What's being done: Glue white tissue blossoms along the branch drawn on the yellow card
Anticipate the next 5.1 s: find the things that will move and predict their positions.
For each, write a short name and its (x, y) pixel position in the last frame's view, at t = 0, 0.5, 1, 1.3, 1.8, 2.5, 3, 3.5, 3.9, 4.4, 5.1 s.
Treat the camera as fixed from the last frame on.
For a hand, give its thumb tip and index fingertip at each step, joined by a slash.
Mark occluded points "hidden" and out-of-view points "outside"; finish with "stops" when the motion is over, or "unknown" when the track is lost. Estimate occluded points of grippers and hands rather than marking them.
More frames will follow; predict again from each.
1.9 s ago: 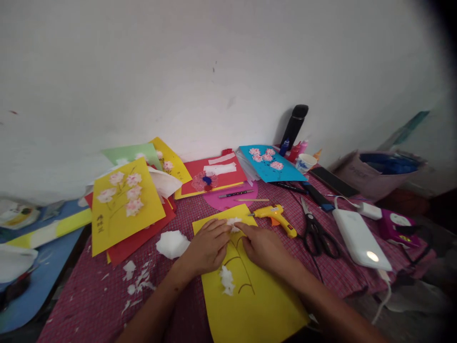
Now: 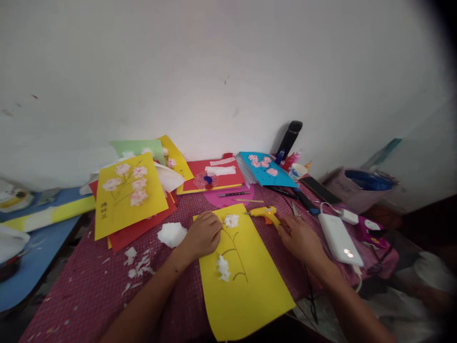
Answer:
yellow hot glue gun: (268, 213) (269, 214) (277, 208) (270, 217) (257, 230) (251, 229) (250, 227) (250, 227) (251, 226) (254, 226) (266, 226)
left hand: (219, 231)/(222, 232) (218, 236)/(222, 236) (216, 258)/(222, 253) (218, 257)/(221, 255) stops
right hand: (282, 225)/(278, 220) (275, 224)/(277, 221) (274, 221)/(276, 218) (264, 228)/(270, 238) (252, 243)/(254, 245) (251, 237)/(252, 235) (250, 235)/(252, 233) (251, 234)/(252, 233) (252, 235)/(253, 234) (253, 234)/(255, 232) (260, 235)/(259, 235)

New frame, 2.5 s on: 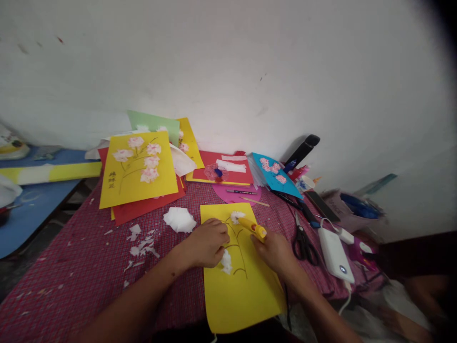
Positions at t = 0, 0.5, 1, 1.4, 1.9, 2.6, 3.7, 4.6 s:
yellow hot glue gun: (255, 229) (254, 227) (254, 226) (256, 226) (258, 227) (272, 229) (272, 224) (272, 224)
left hand: (223, 250)/(224, 248) (223, 250)/(224, 248) (223, 251)/(223, 248) (223, 251)/(224, 248) (223, 250)/(224, 248) (223, 250)/(224, 248) (218, 243)/(229, 241) (231, 242)/(233, 246)
right hand: (256, 237)/(256, 235) (256, 235)/(256, 233) (257, 234)/(256, 233) (258, 234)/(257, 234) (258, 234)/(259, 232) (267, 236)/(265, 236) (268, 237)/(266, 240) (236, 248)/(238, 250)

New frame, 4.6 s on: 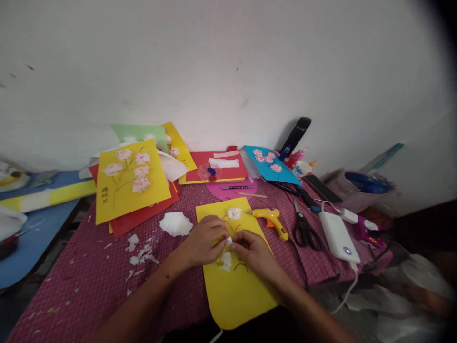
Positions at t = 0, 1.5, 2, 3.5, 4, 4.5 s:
small white tissue petal: (229, 241) (239, 211) (241, 211) stops
left hand: (226, 239)/(228, 243) (232, 214)/(228, 216) (230, 212)/(231, 214) (229, 210)/(230, 210) (230, 217)/(233, 218) (228, 216)/(232, 215)
right hand: (232, 245)/(234, 246) (249, 246)/(247, 249) stops

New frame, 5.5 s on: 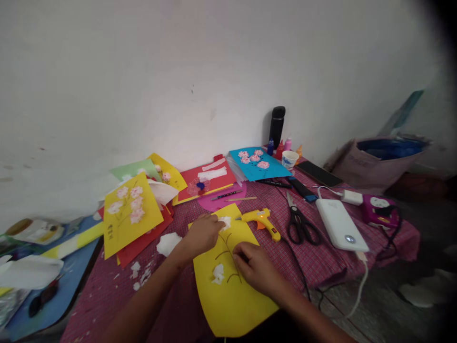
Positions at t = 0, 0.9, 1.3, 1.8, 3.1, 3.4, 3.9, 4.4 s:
left hand: (216, 230)/(224, 227) (225, 245)/(224, 221) (226, 246)/(225, 221) (226, 246)/(224, 222) (172, 243)/(178, 245) (178, 240)/(184, 241) (187, 242)/(193, 236) (189, 242)/(196, 236)

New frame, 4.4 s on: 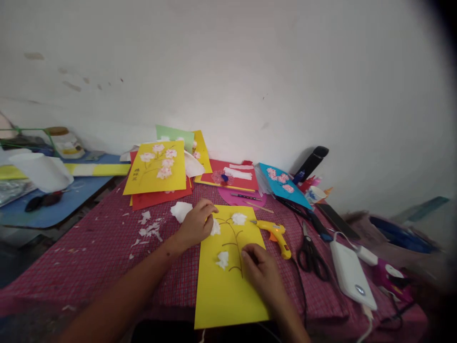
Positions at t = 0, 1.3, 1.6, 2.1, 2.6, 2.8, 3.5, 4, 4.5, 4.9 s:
small white tissue petal: hidden hidden hidden (222, 259) (230, 260) (236, 258) (235, 257) (235, 260) (234, 261) (236, 257)
left hand: (209, 217)/(218, 215) (221, 234)/(225, 237) (219, 231)/(223, 235) (220, 234)/(224, 238) (224, 249)/(228, 250) (228, 259)/(234, 255) (229, 257)/(231, 259) (228, 254)/(234, 255) (233, 261)/(237, 261) (232, 255)/(237, 256)
right hand: (245, 256)/(242, 261) (243, 255)/(241, 259) (234, 257)/(226, 255) (228, 273)/(225, 270) (236, 261)/(236, 268) (238, 259)/(237, 267) (236, 264)/(234, 256) (240, 259)/(239, 262) (238, 260)/(236, 264) (235, 266)/(235, 251)

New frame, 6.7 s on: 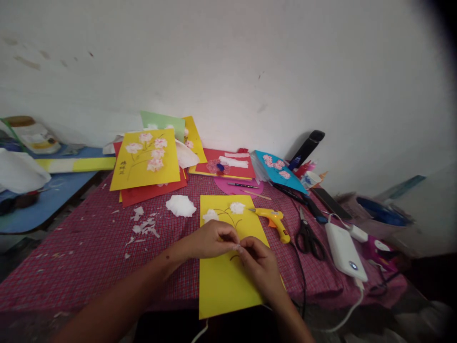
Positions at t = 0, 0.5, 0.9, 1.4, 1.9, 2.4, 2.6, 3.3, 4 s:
yellow hot glue gun: (275, 217) (275, 217) (275, 217) (275, 217) (275, 217) (275, 217) (275, 217) (301, 219) (312, 255)
small white tissue petal: (239, 247) (238, 238) (240, 243) (239, 247) (240, 241) (239, 241) (236, 231) (230, 227) (218, 204)
left hand: (236, 247)/(238, 247) (237, 236)/(235, 235) (240, 242)/(238, 242) (241, 249)/(243, 246) (239, 245)/(239, 242) (240, 246)/(239, 242) (237, 234)/(235, 232) (230, 231)/(231, 229) (221, 208)/(217, 206)
right hand: (239, 248)/(239, 251) (243, 249)/(243, 247) (242, 247)/(241, 249) (244, 248)/(241, 251) (242, 248)/(240, 246) (244, 247)/(240, 250) (267, 240)/(264, 239) (297, 231)/(296, 235) (298, 267)/(294, 260)

